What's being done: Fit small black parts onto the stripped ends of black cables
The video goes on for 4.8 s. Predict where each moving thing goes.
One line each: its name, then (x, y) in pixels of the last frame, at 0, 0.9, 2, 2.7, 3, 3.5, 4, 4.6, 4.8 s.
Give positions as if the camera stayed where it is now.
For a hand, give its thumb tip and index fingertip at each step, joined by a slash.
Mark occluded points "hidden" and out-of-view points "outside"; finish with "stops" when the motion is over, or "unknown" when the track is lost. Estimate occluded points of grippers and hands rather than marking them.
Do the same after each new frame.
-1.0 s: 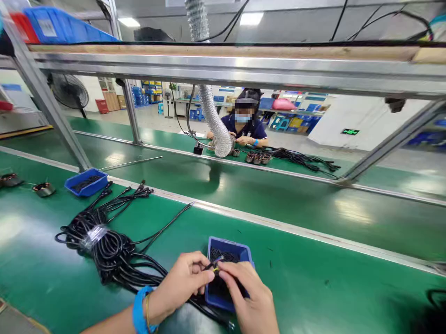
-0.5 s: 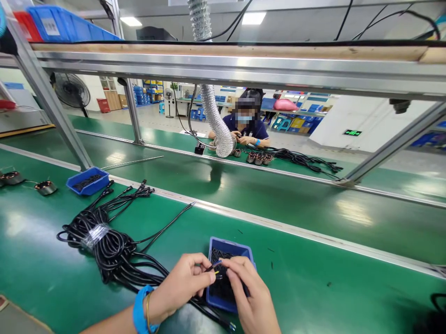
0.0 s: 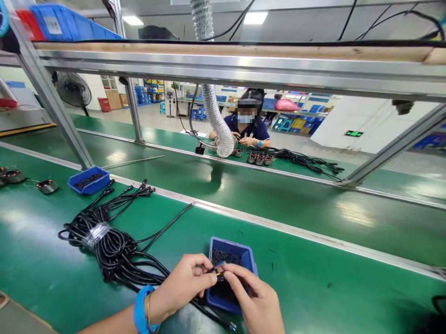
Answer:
black cable with stripped end: (211, 271) (208, 256) (211, 271) (212, 273) (214, 271) (216, 274) stops
left hand: (220, 279)/(211, 275) (214, 266)/(209, 261) (218, 273)/(211, 275) (218, 276)/(213, 277) (220, 272)/(214, 274) (224, 275)/(217, 277) (225, 280)/(218, 281) stops
right hand: (224, 274)/(219, 270) (226, 284)/(223, 289) (235, 277)/(227, 274) (237, 278)/(229, 276) (236, 279)/(227, 273) (231, 279)/(223, 274) (232, 274)/(233, 272) (234, 278)/(225, 274) (233, 281)/(225, 275)

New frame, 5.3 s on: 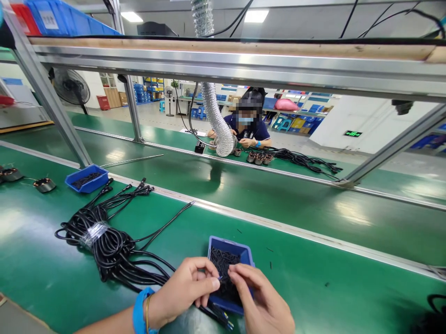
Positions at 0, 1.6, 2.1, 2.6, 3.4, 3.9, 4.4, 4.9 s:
black cable with stripped end: (184, 209) (178, 217) (189, 236) (204, 264) (208, 271) (209, 274) stops
small black sleeve: hidden hidden hidden (219, 266) (226, 272) (225, 275) stops
left hand: (224, 283)/(217, 282) (163, 232)/(170, 232) unknown

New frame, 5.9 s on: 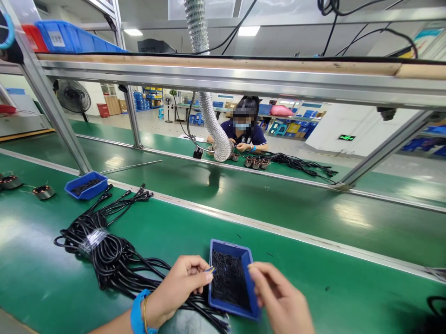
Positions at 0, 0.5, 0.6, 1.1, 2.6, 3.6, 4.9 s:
black cable with stripped end: (207, 271) (208, 279) (209, 280) (209, 281) (209, 285) (208, 271) (209, 276)
left hand: (216, 275)/(209, 278) (220, 287)/(214, 286) (220, 288)/(214, 287) (220, 290)/(215, 288) (221, 295)/(219, 294) (214, 288)/(203, 274) (216, 277)/(211, 282)
right hand: (251, 271)/(248, 275) (233, 281)/(221, 265) (232, 283)/(219, 267) (234, 283)/(220, 270) (227, 286)/(220, 270) (215, 281)/(214, 283) (230, 276)/(224, 282)

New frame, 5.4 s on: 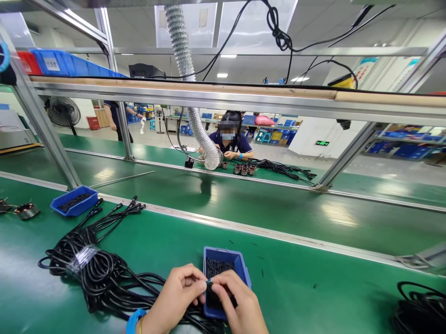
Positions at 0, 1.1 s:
right hand: (216, 283)/(211, 289) (221, 281)/(219, 274)

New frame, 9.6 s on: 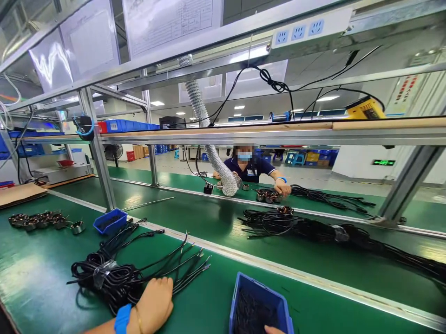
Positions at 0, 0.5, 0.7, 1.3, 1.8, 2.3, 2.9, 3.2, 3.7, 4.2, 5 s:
small bunch of black cables: (183, 281) (211, 271) (200, 262) (216, 281) (224, 283) (222, 291) (223, 297) (224, 297) (225, 297) (222, 297) (221, 299)
blue bin of small black sleeves: (258, 320) (258, 326) outside (224, 313) stops
left hand: (165, 298)/(171, 292) (216, 281)/(212, 280) (211, 271)/(208, 271) (223, 299)/(221, 295) (234, 292)/(230, 298) (233, 302)/(230, 307) (234, 307)/(227, 310) (234, 306)/(230, 314) (235, 306)/(229, 313) (234, 307)/(226, 308) (235, 309)/(225, 312)

